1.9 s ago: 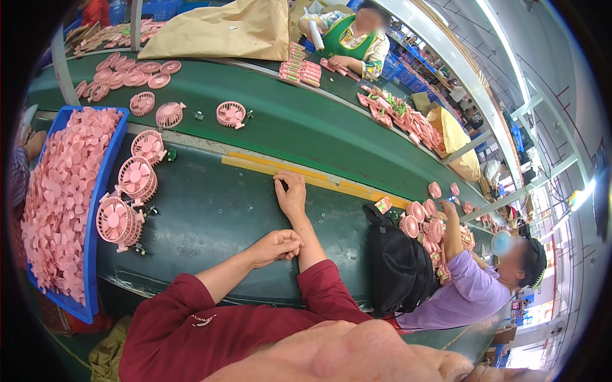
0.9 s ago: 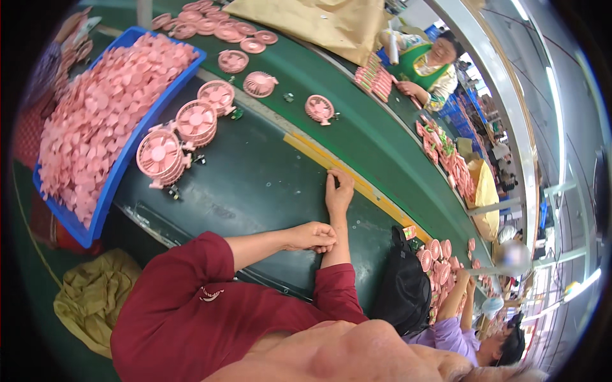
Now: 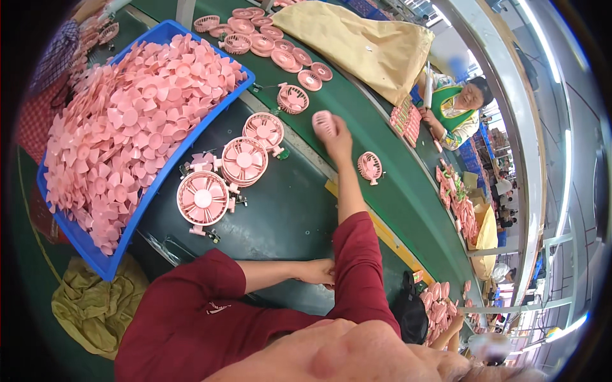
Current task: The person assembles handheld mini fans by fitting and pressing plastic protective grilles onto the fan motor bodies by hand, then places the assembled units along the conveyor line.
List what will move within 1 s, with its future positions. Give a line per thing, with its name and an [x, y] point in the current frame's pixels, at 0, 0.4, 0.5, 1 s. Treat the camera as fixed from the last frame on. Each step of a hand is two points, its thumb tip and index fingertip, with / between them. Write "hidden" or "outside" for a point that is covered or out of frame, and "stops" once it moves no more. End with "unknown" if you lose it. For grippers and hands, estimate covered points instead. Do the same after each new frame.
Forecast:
pink mini fan head with grille: [324, 124] [315, 103] [306, 104] [315, 105]
left hand: [333, 283]/[336, 284] [338, 284]/[348, 271] stops
right hand: [321, 125]/[329, 117] [335, 98]/[319, 104] [328, 102]/[320, 110] [326, 110]/[320, 114]

